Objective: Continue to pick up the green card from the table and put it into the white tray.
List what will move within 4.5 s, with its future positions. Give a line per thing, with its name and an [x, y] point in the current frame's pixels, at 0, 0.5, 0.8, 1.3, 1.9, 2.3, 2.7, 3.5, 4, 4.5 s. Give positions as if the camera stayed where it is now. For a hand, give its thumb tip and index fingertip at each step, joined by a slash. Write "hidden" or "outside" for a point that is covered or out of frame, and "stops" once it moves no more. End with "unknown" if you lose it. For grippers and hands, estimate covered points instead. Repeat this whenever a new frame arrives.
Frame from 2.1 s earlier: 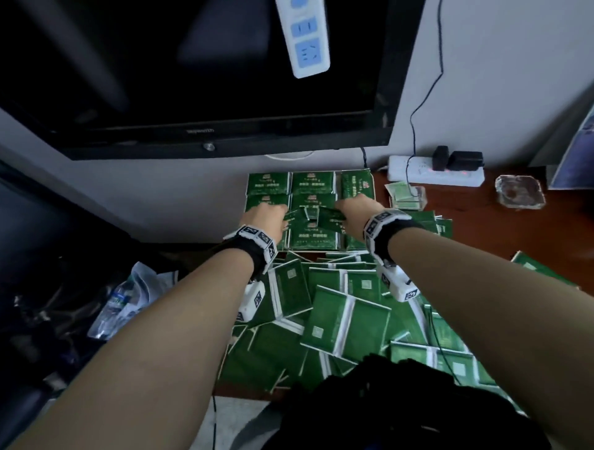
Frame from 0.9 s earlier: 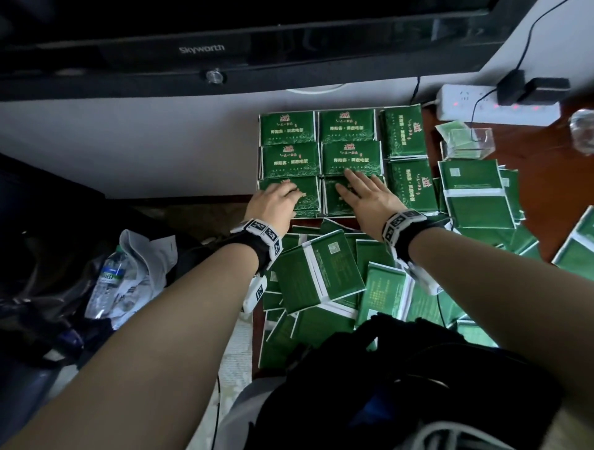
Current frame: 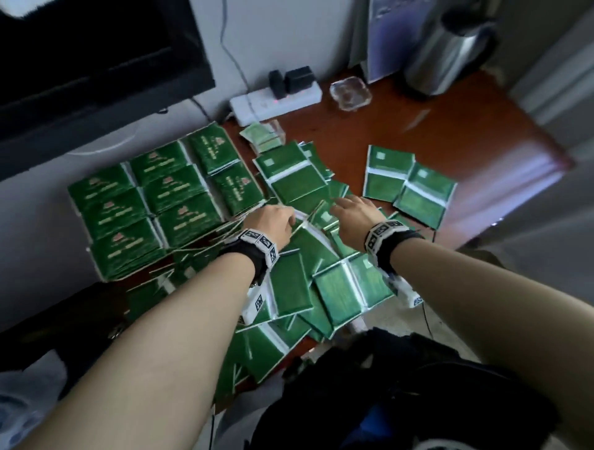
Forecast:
green card: [388, 174] [388, 174] [388, 174] [390, 178] [388, 180] [393, 172] [422, 169] [453, 236] [452, 209] [312, 228]
green card: [426, 196] [426, 196] [426, 196] [421, 196] [418, 199] [429, 189] [452, 158] [490, 211] [492, 194] [369, 207]
left hand: [284, 221]/[292, 223] [393, 217]/[397, 222] [410, 204]/[413, 208] [394, 169]/[395, 150] [393, 168]/[390, 152] [399, 159]/[388, 148] [430, 163]/[419, 150] [461, 245]/[463, 217] [459, 222]/[444, 208] [317, 241]/[295, 225]
right hand: [344, 226]/[332, 214] [478, 218]/[461, 210] [486, 194]/[473, 192] [427, 187]/[437, 164] [425, 189]/[432, 168] [435, 177]/[433, 168] [464, 156]/[450, 143] [501, 227]/[473, 210] [504, 191]/[490, 180] [369, 191]/[359, 181]

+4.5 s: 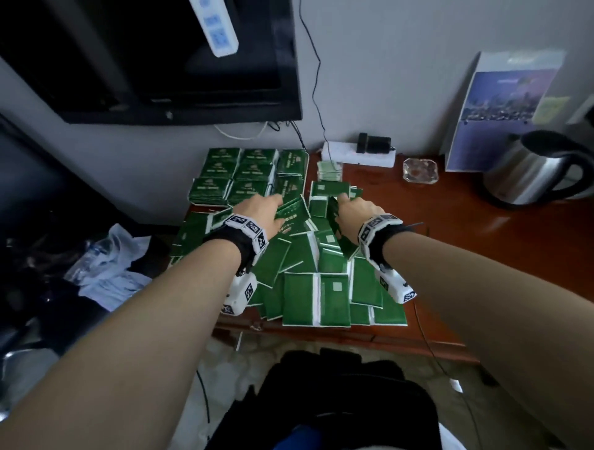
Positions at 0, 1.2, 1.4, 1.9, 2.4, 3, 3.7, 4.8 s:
green card: [291, 215] [265, 144] [279, 144] [288, 163] [291, 167] [294, 162] [291, 156] [292, 157]
green card: [342, 227] [277, 177] [280, 182] [283, 186] [287, 197] [288, 194] [289, 194] [293, 187]
left hand: [282, 218]/[278, 203] [255, 147]/[256, 141] [269, 144]/[270, 141] [273, 171]/[279, 162] [278, 183]/[286, 161] [284, 175]/[291, 156] [281, 158]/[283, 146] [286, 150]/[287, 157]
right hand: [346, 215]/[346, 206] [287, 170]/[289, 165] [288, 181]/[286, 172] [272, 193]/[279, 188] [287, 188]/[302, 185] [286, 187]/[303, 186] [295, 183]/[307, 183] [298, 162]/[301, 163]

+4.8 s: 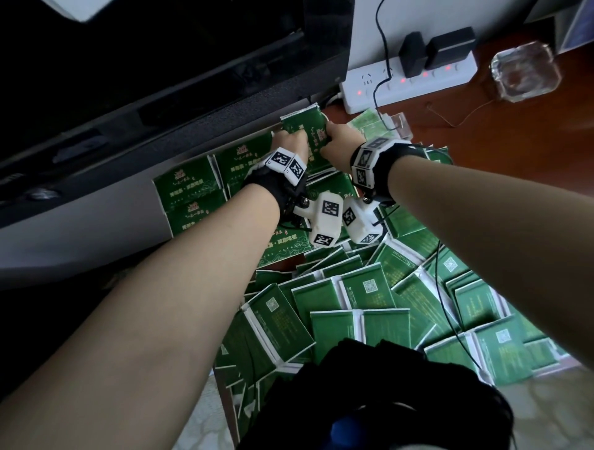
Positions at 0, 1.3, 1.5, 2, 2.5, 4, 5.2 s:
green card: [332, 188] [336, 204] [338, 204] [333, 200] stops
green card: [413, 186] [413, 186] [413, 186] [413, 186] [413, 186] [423, 191] outside
green card: [445, 174] [445, 174] [445, 174] [445, 174] [445, 174] [464, 182] outside
left hand: [298, 133]/[296, 139] [325, 204]/[315, 202] [324, 206]/[314, 206] [393, 240]/[393, 245] [433, 251]/[427, 223] [406, 188]/[389, 165] [587, 210]/[582, 196]
right hand: [325, 145]/[324, 139] [360, 204]/[358, 199] [365, 202]/[360, 196] [509, 242]/[506, 248] [556, 224]/[526, 223] [465, 170]/[473, 159] outside

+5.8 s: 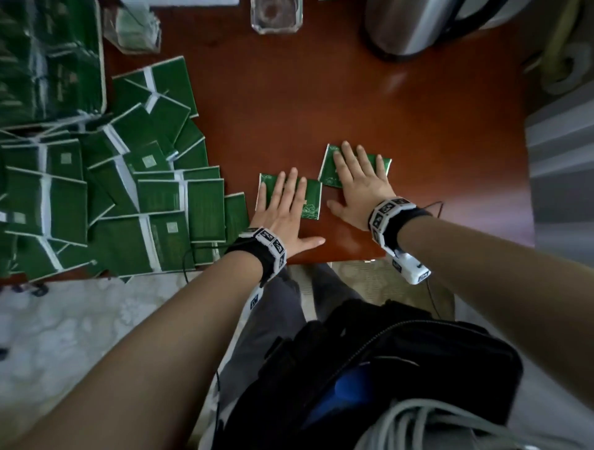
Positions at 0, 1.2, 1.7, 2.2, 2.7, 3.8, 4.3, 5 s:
green card: [290, 196] [130, 240] outside outside outside outside outside outside
green card: [354, 169] [204, 207] [3, 64] outside outside outside stops
left hand: [326, 238]/[300, 179] [109, 273]/[85, 223] outside outside outside outside outside outside
right hand: [328, 202]/[338, 153] [242, 213]/[225, 190] [39, 51]/[20, 32] outside outside [11, 40]/outside [13, 37]/outside outside/[8, 41]

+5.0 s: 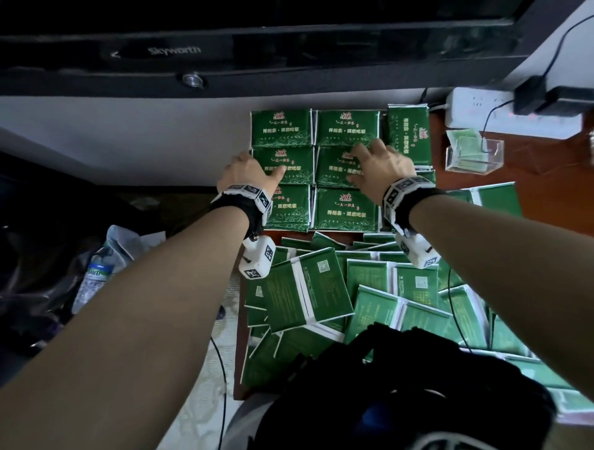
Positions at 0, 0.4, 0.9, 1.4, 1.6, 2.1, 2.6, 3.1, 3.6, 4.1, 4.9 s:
green card: hidden hidden hidden hidden hidden [560, 318] [560, 318] [564, 305] [578, 277] outside outside
green card: hidden hidden hidden hidden [473, 302] [473, 302] [473, 302] [483, 308] [565, 290] outside outside
left hand: [281, 167]/[246, 162] [283, 169]/[249, 170] [283, 165]/[248, 174] [391, 231]/[374, 206] [437, 270]/[431, 245] [506, 333]/[504, 311] [553, 323]/[548, 302] [560, 298]/[553, 295] [573, 247]/[574, 230] outside outside
right hand: [349, 177]/[358, 155] [352, 178]/[348, 153] [356, 174]/[352, 153] [473, 265]/[461, 242] [539, 303]/[524, 278] outside [553, 362]/[582, 343] [562, 351]/[583, 344] outside outside outside

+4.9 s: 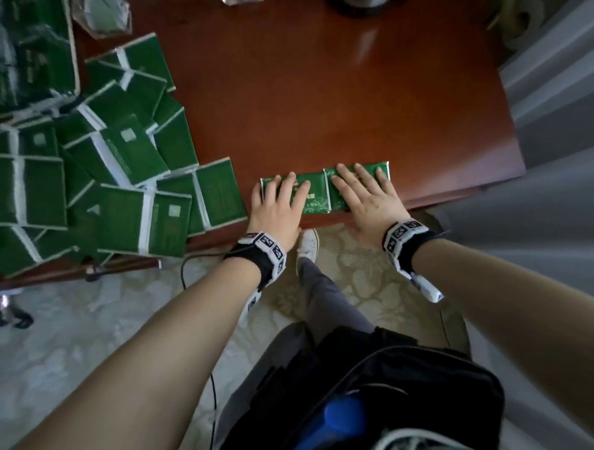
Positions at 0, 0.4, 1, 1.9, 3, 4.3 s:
green card: [295, 193] [285, 209] outside outside outside outside
green card: [358, 186] [335, 169] outside [0, 46] [56, 103] [62, 103]
left hand: [296, 227]/[301, 184] [265, 221]/[262, 204] outside outside outside outside
right hand: [348, 224]/[337, 175] [369, 199]/[351, 183] [99, 1]/outside outside outside outside

